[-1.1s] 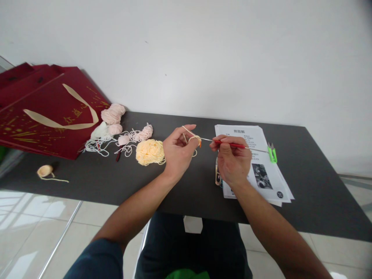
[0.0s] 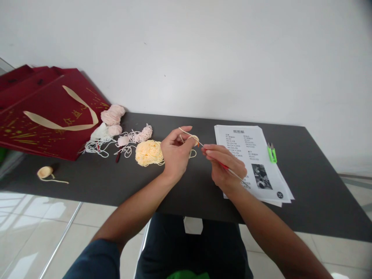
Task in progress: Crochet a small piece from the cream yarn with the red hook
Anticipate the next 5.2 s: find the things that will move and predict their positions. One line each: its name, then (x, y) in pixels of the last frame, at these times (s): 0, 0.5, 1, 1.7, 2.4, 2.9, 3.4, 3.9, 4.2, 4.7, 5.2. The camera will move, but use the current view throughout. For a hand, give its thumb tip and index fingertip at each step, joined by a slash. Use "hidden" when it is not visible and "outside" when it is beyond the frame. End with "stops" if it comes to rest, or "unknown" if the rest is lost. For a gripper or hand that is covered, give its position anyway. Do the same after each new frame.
red crochet hook: (220, 163) (216, 158) (219, 152) (223, 148) (232, 137) (234, 139) (234, 142) (232, 145) (230, 151) (221, 157) (221, 150)
small cream crochet piece: (195, 140) (198, 141) (198, 139) (191, 138) (200, 143) (203, 143) (200, 142) (199, 141) (197, 140) (199, 137) (199, 137)
left hand: (195, 137)/(190, 128) (199, 138)/(191, 125) (199, 137)/(189, 120) (190, 137)/(192, 125) (202, 142)/(205, 129) (206, 141)/(203, 127) (204, 139)/(196, 123) (201, 138)/(193, 124) (198, 138)/(194, 127) (200, 134)/(189, 124) (201, 136)/(194, 120)
right hand: (207, 157)/(207, 154) (203, 155)/(204, 148) (208, 151)/(210, 144) (214, 146)/(216, 141) (234, 130)/(229, 138) (232, 133)/(230, 135) (230, 140)/(229, 139) (224, 144)/(226, 142) (220, 148)/(221, 146) (208, 153)/(210, 148) (212, 149)/(213, 145)

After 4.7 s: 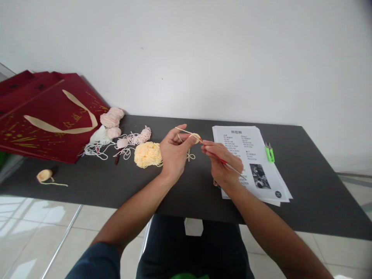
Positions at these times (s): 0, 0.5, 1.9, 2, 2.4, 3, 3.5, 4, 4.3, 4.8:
red crochet hook: (217, 157) (217, 150) (231, 143) (228, 140) (220, 140) (217, 142) (215, 157) (223, 141) (228, 140) (230, 142)
small cream crochet piece: (196, 138) (196, 138) (194, 151) (195, 149) (197, 143) (198, 143) (198, 143) (199, 145) (198, 146) (193, 148)
left hand: (197, 136)/(187, 125) (198, 137)/(191, 121) (197, 149)/(201, 133) (200, 147)/(200, 134) (201, 141)/(199, 135) (203, 141)/(197, 125) (200, 137)/(194, 123) (202, 142)/(197, 125) (201, 142)/(197, 125) (198, 144)/(197, 125)
right hand: (205, 154)/(206, 149) (209, 150)/(209, 145) (225, 142)/(228, 142) (224, 140)/(226, 140) (217, 137)/(217, 137) (213, 139)/(213, 139) (204, 153)/(205, 146) (218, 140)/(219, 139) (222, 139)/(224, 139) (223, 141)/(225, 140)

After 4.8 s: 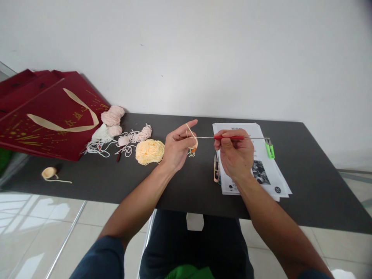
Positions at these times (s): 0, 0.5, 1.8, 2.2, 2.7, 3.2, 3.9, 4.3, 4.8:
red crochet hook: (230, 138) (229, 139) (217, 138) (215, 138) (219, 139) (225, 139) (232, 139) stops
left hand: (198, 141)/(197, 122) (192, 146)/(202, 132) (203, 139)/(198, 121) (203, 141)/(200, 126) (203, 141)/(199, 124) (202, 140)/(197, 125) (202, 138)/(195, 125) stops
right hand: (223, 137)/(225, 137) (221, 140)/(224, 138) (214, 136)/(213, 136) (212, 137)/(212, 137) (214, 138)/(216, 137) (219, 138)/(223, 139) (225, 138)/(229, 138) (222, 141)/(226, 140) (223, 139)/(227, 139)

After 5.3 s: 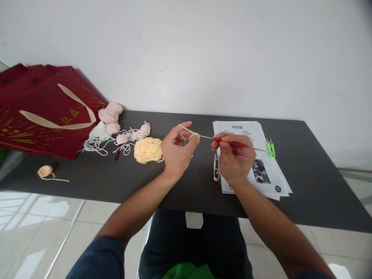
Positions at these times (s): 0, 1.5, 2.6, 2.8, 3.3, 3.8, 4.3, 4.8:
red crochet hook: (230, 143) (225, 137) (223, 149) (219, 156) (213, 154) (219, 140) (222, 147) (229, 139)
small cream crochet piece: (196, 138) (198, 139) (195, 138) (193, 137) (195, 134) (197, 136) (193, 138) (194, 145)
left hand: (198, 134)/(191, 124) (200, 136)/(190, 120) (195, 134)/(188, 123) (193, 133)/(187, 123) (196, 132)/(186, 119) (201, 135)/(192, 117) (195, 137)/(194, 120) (197, 142)/(200, 127)
right hand: (219, 142)/(224, 140) (220, 136)/(221, 135) (213, 146)/(214, 145) (208, 153)/(206, 150) (204, 152)/(202, 146) (211, 141)/(214, 138) (214, 145)/(213, 145) (219, 138)/(225, 138)

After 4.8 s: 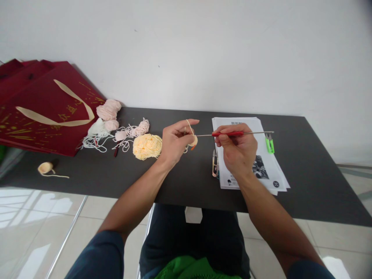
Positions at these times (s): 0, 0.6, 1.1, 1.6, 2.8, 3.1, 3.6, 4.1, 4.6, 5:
red crochet hook: (228, 134) (225, 131) (217, 131) (217, 136) (230, 131) (229, 135) (227, 134) (219, 131) (214, 132) (218, 133)
small cream crochet piece: (193, 141) (197, 139) (199, 137) (197, 136) (194, 138) (189, 139) (183, 142) (197, 135) stops
left hand: (195, 138)/(199, 122) (200, 137)/(200, 128) (202, 133)/(200, 124) (200, 131)/(193, 112) (198, 133)/(193, 113) (194, 136)/(195, 116) (188, 139)/(198, 128) (203, 134)/(201, 130) (203, 134)/(199, 118) (202, 135)/(198, 118)
right hand: (217, 133)/(223, 133) (220, 130)/(223, 131) (213, 129)/(214, 129) (210, 135)/(211, 131) (221, 131)/(226, 130) (220, 134)/(224, 133) (221, 133)/(225, 132) (215, 130)/(216, 129) (212, 131)/(212, 130) (214, 131)/(216, 131)

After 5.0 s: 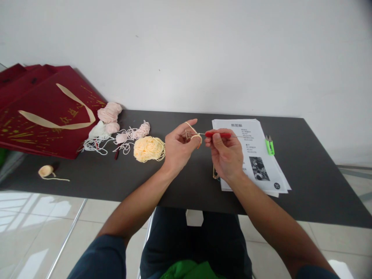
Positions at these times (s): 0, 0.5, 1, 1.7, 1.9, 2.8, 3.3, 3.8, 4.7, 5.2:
red crochet hook: (218, 135) (227, 135) (228, 138) (221, 150) (216, 156) (225, 145) (232, 136) (220, 133) (214, 152) (222, 135)
left hand: (202, 137)/(198, 120) (200, 137)/(195, 121) (199, 136)/(194, 121) (195, 133)/(188, 123) (194, 132)/(187, 123) (198, 135)/(194, 121) (198, 139)/(199, 124) (200, 135)/(198, 131) (198, 129)/(190, 115) (201, 135)/(195, 118)
right hand: (214, 134)/(216, 133) (220, 134)/(225, 135) (220, 137)/(225, 136) (212, 148)/(213, 147) (207, 152)/(206, 148) (214, 142)/(216, 143) (224, 135)/(229, 135) (216, 131)/(217, 131) (204, 148)/(204, 142) (215, 135)/(219, 132)

